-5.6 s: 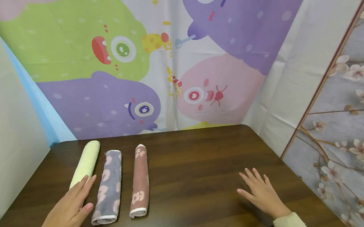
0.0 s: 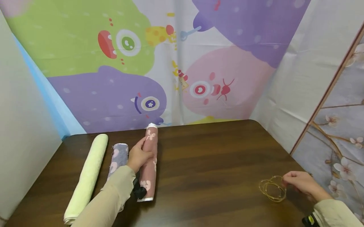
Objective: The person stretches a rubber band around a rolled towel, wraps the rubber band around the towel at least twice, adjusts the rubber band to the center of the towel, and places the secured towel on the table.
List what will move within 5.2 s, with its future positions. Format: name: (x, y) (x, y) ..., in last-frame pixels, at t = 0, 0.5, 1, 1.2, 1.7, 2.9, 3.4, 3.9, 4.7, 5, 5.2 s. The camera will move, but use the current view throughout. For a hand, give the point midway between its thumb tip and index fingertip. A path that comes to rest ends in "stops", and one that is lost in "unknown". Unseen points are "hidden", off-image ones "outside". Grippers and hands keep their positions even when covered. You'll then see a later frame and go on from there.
rolled pink floral towel: (149, 164) (154, 161) (159, 163) (161, 165) (163, 166) (169, 162) (169, 162) (169, 162) (171, 160) stops
yellow rubber band: (272, 187) (264, 174) (244, 159) (237, 153) (223, 150) (206, 139) (200, 139) (195, 136) (195, 134) (188, 136) (186, 137)
left hand: (149, 144) (156, 139) (164, 143) (167, 145) (170, 148) (176, 155) (175, 153) stops
right hand: (275, 178) (265, 165) unknown

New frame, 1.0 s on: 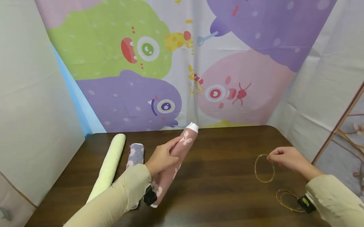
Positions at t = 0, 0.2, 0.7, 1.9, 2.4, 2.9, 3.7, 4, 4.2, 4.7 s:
rolled pink floral towel: (173, 164) (175, 165) (177, 167) (183, 163) (183, 163) (183, 163) (185, 161) (187, 160) (187, 160) (181, 166)
yellow rubber band: (261, 165) (252, 159) (238, 155) (220, 143) (214, 142) (210, 139) (210, 137) (202, 139) (200, 139) (200, 136)
left hand: (179, 145) (181, 146) (185, 149) (190, 156) (189, 155) (190, 154) (189, 154) (191, 154) (191, 153) (188, 149)

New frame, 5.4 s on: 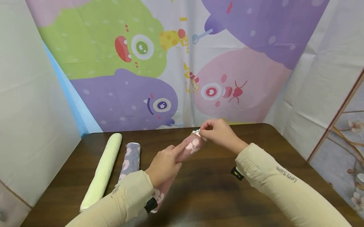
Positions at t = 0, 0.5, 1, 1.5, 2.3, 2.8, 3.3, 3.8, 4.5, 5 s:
rolled pink floral towel: (175, 168) (174, 169) (177, 170) (179, 170) (174, 163) (172, 164) (172, 168) (175, 168) (174, 170) (173, 176)
yellow rubber band: (198, 135) (195, 135) (188, 140) (190, 140) (188, 138) (186, 144) (188, 146) (193, 141) (192, 143) (194, 150)
left hand: (182, 149) (182, 147) (181, 145) (185, 143) (176, 135) (176, 136) (178, 141) (179, 141) (179, 143) (179, 150)
right hand: (198, 133) (195, 135) (190, 142) (194, 142) (193, 141) (194, 156) (192, 149) (198, 141) (195, 138) (192, 142)

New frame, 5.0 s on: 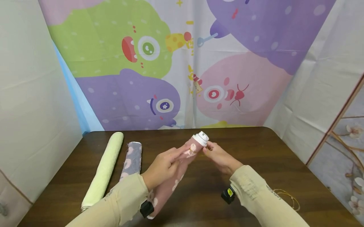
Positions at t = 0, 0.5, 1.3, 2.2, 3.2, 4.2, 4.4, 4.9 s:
rolled pink floral towel: (176, 175) (177, 175) (180, 178) (183, 183) (184, 179) (190, 154) (190, 156) (188, 164)
yellow rubber band: (197, 150) (200, 154) (201, 160) (205, 168) (199, 156) (182, 130) (183, 132) (177, 145)
left hand: (183, 150) (185, 157) (190, 159) (200, 166) (189, 155) (176, 131) (177, 132) (174, 141)
right hand: (195, 143) (199, 146) (200, 151) (203, 164) (208, 151) (190, 154) (188, 156) (191, 164)

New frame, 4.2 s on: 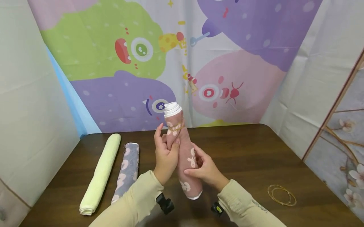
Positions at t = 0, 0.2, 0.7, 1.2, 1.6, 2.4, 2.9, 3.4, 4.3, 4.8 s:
rolled pink floral towel: (184, 153) (185, 155) (183, 163) (185, 177) (191, 185) (193, 189) (193, 190) (195, 191) (192, 191) (186, 188)
yellow rubber band: (176, 129) (178, 131) (172, 145) (171, 165) (174, 176) (177, 184) (178, 183) (180, 182) (182, 182) (180, 185)
left hand: (170, 130) (171, 132) (169, 141) (161, 155) (169, 172) (169, 181) (171, 177) (175, 173) (171, 164) (163, 159)
right hand: (184, 152) (183, 154) (186, 163) (191, 175) (196, 181) (189, 172) (173, 173) (180, 174) (187, 181) (191, 185)

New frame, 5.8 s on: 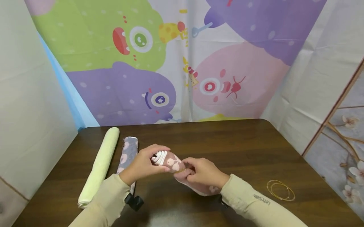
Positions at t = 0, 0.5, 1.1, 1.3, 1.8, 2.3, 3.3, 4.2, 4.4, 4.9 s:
yellow rubber band: (180, 171) (178, 171) (179, 176) (179, 176) (178, 180) (179, 182) (179, 177) (181, 176) (182, 176) (187, 180)
left hand: (168, 156) (170, 164) (172, 164) (171, 161) (164, 153) (160, 153) (166, 158) (169, 154) stops
right hand: (184, 168) (181, 165) (180, 170) (181, 169) (183, 175) (184, 179) (182, 168) (184, 173) (185, 175) (189, 175)

